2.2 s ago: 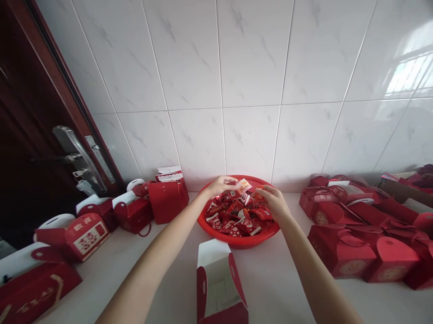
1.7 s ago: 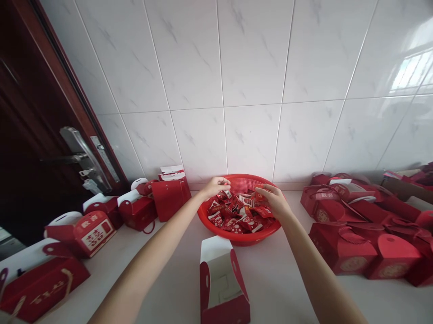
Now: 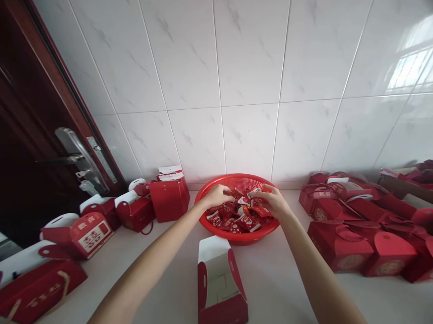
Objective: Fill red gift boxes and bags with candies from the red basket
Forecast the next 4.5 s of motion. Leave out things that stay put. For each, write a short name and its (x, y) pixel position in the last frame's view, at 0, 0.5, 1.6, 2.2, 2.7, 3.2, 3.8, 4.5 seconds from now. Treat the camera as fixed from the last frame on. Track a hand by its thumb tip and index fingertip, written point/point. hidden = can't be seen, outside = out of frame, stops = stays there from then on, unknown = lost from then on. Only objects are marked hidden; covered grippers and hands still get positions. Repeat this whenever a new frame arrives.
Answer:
left hand: (236, 201)/(229, 200) (246, 189)/(236, 194) (233, 191)/(231, 190) (231, 201)/(234, 196) (233, 214)/(232, 210) (235, 195)/(236, 193) (235, 194)/(235, 199) (240, 190)/(238, 189)
right hand: (251, 194)/(256, 192) (250, 192)/(254, 193) (252, 187)/(258, 190) (253, 187)/(258, 190) (252, 187)/(259, 191) (250, 189)/(251, 191) (249, 187)/(252, 190) (247, 197)/(250, 185)

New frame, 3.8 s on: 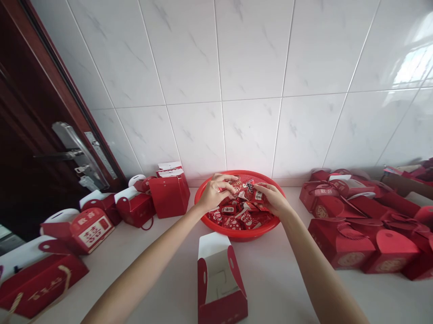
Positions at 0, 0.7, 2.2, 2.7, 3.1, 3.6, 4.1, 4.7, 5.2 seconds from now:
handful of red wrapped candies: (253, 192) (252, 190) (231, 192) (227, 194) (227, 195) (228, 197) (221, 202) (215, 214) (213, 221)
left hand: (235, 191)/(235, 196) (240, 186)/(238, 186) (225, 202)/(233, 196) (221, 198)/(225, 190) (222, 203)/(225, 197) (222, 202)/(227, 194) (210, 199)/(217, 197) (208, 196)/(200, 214) (216, 208)/(209, 217)
right hand: (250, 183)/(252, 186) (247, 193)/(250, 182) (230, 183)/(234, 179) (227, 186)/(231, 181) (224, 189)/(231, 184) (226, 192)/(231, 186) (224, 197)/(230, 185) (213, 210)/(214, 201) (221, 190)/(219, 199)

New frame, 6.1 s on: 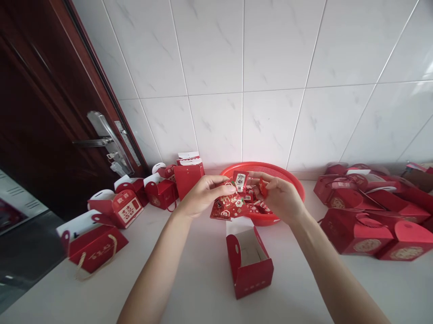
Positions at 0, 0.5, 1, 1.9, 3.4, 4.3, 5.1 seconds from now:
red gift box with round gold emblem: (249, 260) (249, 260) (249, 260) (249, 260) (249, 260) (249, 260) (232, 273)
handful of red wrapped candies: (233, 200) (223, 195) (220, 198) (218, 262) (237, 203) (252, 195) (241, 210)
left hand: (238, 188)/(233, 195) (226, 183)/(221, 191) (228, 187)/(224, 194) (233, 262)/(239, 263) (243, 188)/(241, 199) (245, 237)/(250, 234) (219, 235)/(232, 229)
right hand: (265, 187)/(250, 177) (247, 198)/(250, 199) (242, 246)/(246, 248) (247, 209)/(245, 208) (238, 205)/(236, 190) (261, 189)/(260, 180) (248, 204)/(249, 205)

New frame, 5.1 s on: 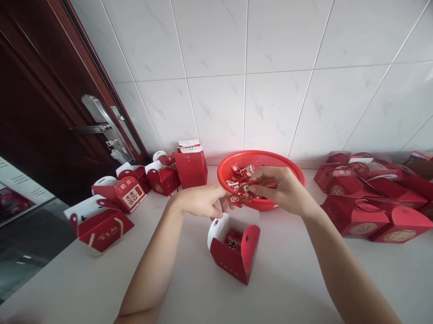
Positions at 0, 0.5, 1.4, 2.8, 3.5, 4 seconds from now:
red gift box with round gold emblem: (234, 249) (233, 253) (236, 242) (249, 254) (248, 256) (263, 255)
handful of red wrapped candies: (242, 193) (234, 241) (238, 241) hidden hidden hidden
left hand: (221, 218)/(232, 213) (223, 214)/(237, 216) (225, 208)/(240, 206) (240, 243)/(245, 209) (247, 239)/(254, 228) (261, 242)/(259, 226)
right hand: (249, 188)/(250, 189) (241, 226)/(234, 232) unknown

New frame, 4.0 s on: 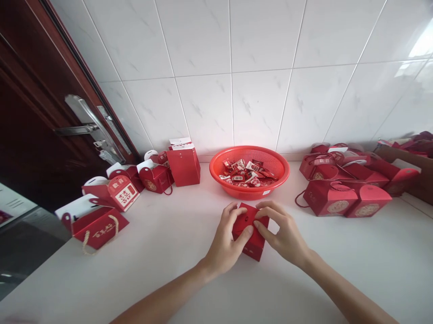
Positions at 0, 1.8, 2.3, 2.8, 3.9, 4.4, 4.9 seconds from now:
red gift box with round gold emblem: (250, 232) (273, 231) (281, 223) hidden outside (428, 216) (410, 197)
left hand: (249, 223)/(248, 211) (242, 214)/(246, 210) (251, 229)/(252, 216) (254, 233)/(255, 221) (252, 234)/(255, 227) (252, 235)/(255, 230) (253, 237)/(256, 232)
right hand: (258, 219)/(256, 222) (276, 216)/(276, 220) (288, 201)/(286, 208) unknown

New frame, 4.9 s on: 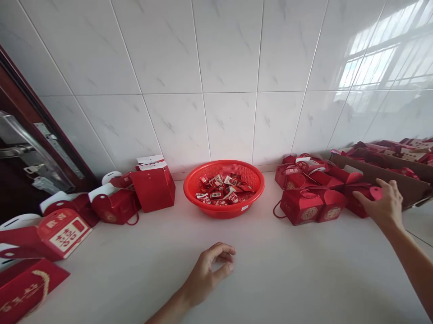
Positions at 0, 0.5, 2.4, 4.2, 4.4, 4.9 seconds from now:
red gift box with round gold emblem: (363, 199) (379, 198) stops
red gift box with tan rope handle: (28, 288) (28, 288) hidden (54, 288) (148, 254) (245, 250)
red gift box with red cord handle: (301, 206) (301, 206) (327, 199) (324, 204) stops
red gift box with rounded flaps: (331, 204) (331, 204) (356, 197) hidden (349, 203) (349, 203)
left hand: (234, 265)/(237, 257) (232, 262)/(236, 256) (330, 227)/(315, 199) (71, 239)/(62, 236) (150, 219)/(144, 226) (232, 237)/(237, 217)
right hand: (358, 186)/(371, 178) (261, 221)/(260, 197) (350, 202)/(353, 207) (238, 304)/(236, 314) (246, 260)/(239, 258) (250, 264)/(241, 235)

